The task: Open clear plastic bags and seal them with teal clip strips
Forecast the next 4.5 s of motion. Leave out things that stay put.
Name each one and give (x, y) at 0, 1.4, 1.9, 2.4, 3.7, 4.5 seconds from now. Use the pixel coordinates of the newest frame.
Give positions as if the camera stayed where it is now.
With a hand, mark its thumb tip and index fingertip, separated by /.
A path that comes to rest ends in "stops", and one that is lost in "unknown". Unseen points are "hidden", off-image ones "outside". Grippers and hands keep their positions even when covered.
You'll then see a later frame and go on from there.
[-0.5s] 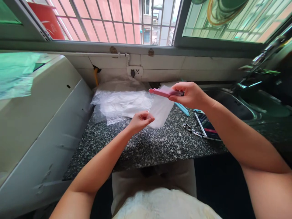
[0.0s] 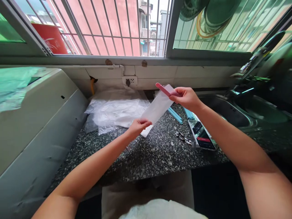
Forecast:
clear plastic bag with pink clip: (159, 106) (166, 93) (165, 93) (163, 94) stops
clear plastic bag: (120, 112) (120, 112) (120, 112) (120, 112) (121, 115) (128, 117)
left hand: (153, 123)/(151, 125) (157, 97)/(157, 98) (155, 98)/(154, 99) (122, 96)/(123, 98) (120, 109)/(121, 109) (122, 106)/(124, 108)
right hand: (169, 98)/(171, 98) (173, 89)/(175, 92) (174, 91)/(176, 92) (159, 95)/(160, 96) (128, 107)/(128, 109) (131, 104)/(131, 106)

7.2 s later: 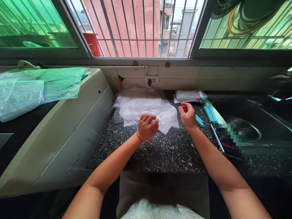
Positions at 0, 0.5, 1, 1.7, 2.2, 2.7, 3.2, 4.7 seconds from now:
clear plastic bag: (163, 115) (160, 120) (166, 114) (164, 122) (153, 123) (152, 120) stops
left hand: (156, 122)/(158, 122) (154, 120)/(157, 119) (155, 111)/(154, 109) (161, 102)/(159, 105) (162, 105)/(158, 106) (159, 102)/(157, 106) (160, 104)/(158, 101) (160, 109)/(158, 101)
right hand: (178, 106)/(180, 105) (167, 120)/(164, 120) (179, 108)/(178, 113) (176, 107)/(177, 100) (161, 107)/(162, 109) (162, 108)/(162, 110) stops

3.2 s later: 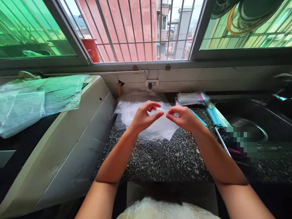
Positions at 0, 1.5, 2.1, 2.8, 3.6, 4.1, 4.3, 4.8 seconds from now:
left hand: (164, 112)/(161, 109) (163, 117)/(161, 109) (159, 113)/(158, 115) (156, 111)/(155, 113) (162, 116)/(161, 111) (161, 114)/(160, 118) stops

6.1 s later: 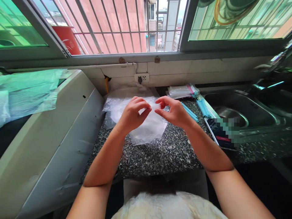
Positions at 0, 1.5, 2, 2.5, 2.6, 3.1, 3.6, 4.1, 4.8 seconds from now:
clear plastic bag: (149, 127) (147, 125) (148, 126) (147, 125) (146, 123) (143, 121) (139, 119) (137, 117) (133, 115)
left hand: (151, 108)/(150, 111) (145, 102)/(144, 107) (150, 105)/(148, 107) (144, 103)/(145, 106) (142, 102)/(142, 105) (139, 100)/(138, 103) (133, 98)/(132, 100) (130, 97)/(130, 99) (122, 94)/(120, 96)
right hand: (155, 111)/(155, 105) (154, 112)/(156, 116) (153, 113)/(156, 116) (151, 116)/(154, 114) (151, 115)/(155, 116) (153, 113)/(154, 116) stops

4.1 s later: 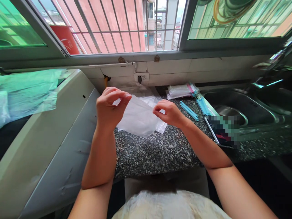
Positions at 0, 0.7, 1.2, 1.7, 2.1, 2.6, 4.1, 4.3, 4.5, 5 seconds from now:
clear plastic bag: (138, 117) (134, 115) (132, 116) (130, 114) (129, 114) (128, 113) (137, 118) (141, 121) (144, 121) (147, 121)
left hand: (131, 96)/(130, 99) (123, 93)/(121, 96) (121, 92)/(119, 95) (117, 90)/(114, 94) (115, 90)/(113, 93) (112, 90)/(108, 92) (129, 95)/(128, 99) (137, 98)/(136, 103) (144, 101)/(144, 107) (146, 103)/(146, 107)

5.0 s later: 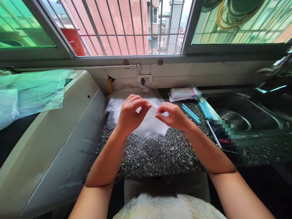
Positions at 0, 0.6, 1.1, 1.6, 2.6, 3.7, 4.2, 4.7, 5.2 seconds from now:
clear plastic bag: (150, 122) (152, 123) (153, 120) (155, 123) (156, 123) (157, 122) (157, 124) (161, 121) (164, 119)
left hand: (150, 104)/(150, 109) (155, 109)/(151, 108) (146, 107)/(145, 109) (152, 111)/(150, 114) (152, 111)/(151, 115) (155, 111)/(155, 115) (158, 114)/(156, 118) (159, 113)/(157, 116) (164, 118)/(161, 118)
right hand: (155, 115)/(158, 116) (157, 113)/(160, 117) (161, 109)/(164, 114) (160, 110)/(161, 110) (160, 115)/(162, 108) (161, 113)/(160, 104) (160, 113)/(159, 116) (168, 108)/(169, 109) (171, 105)/(172, 108)

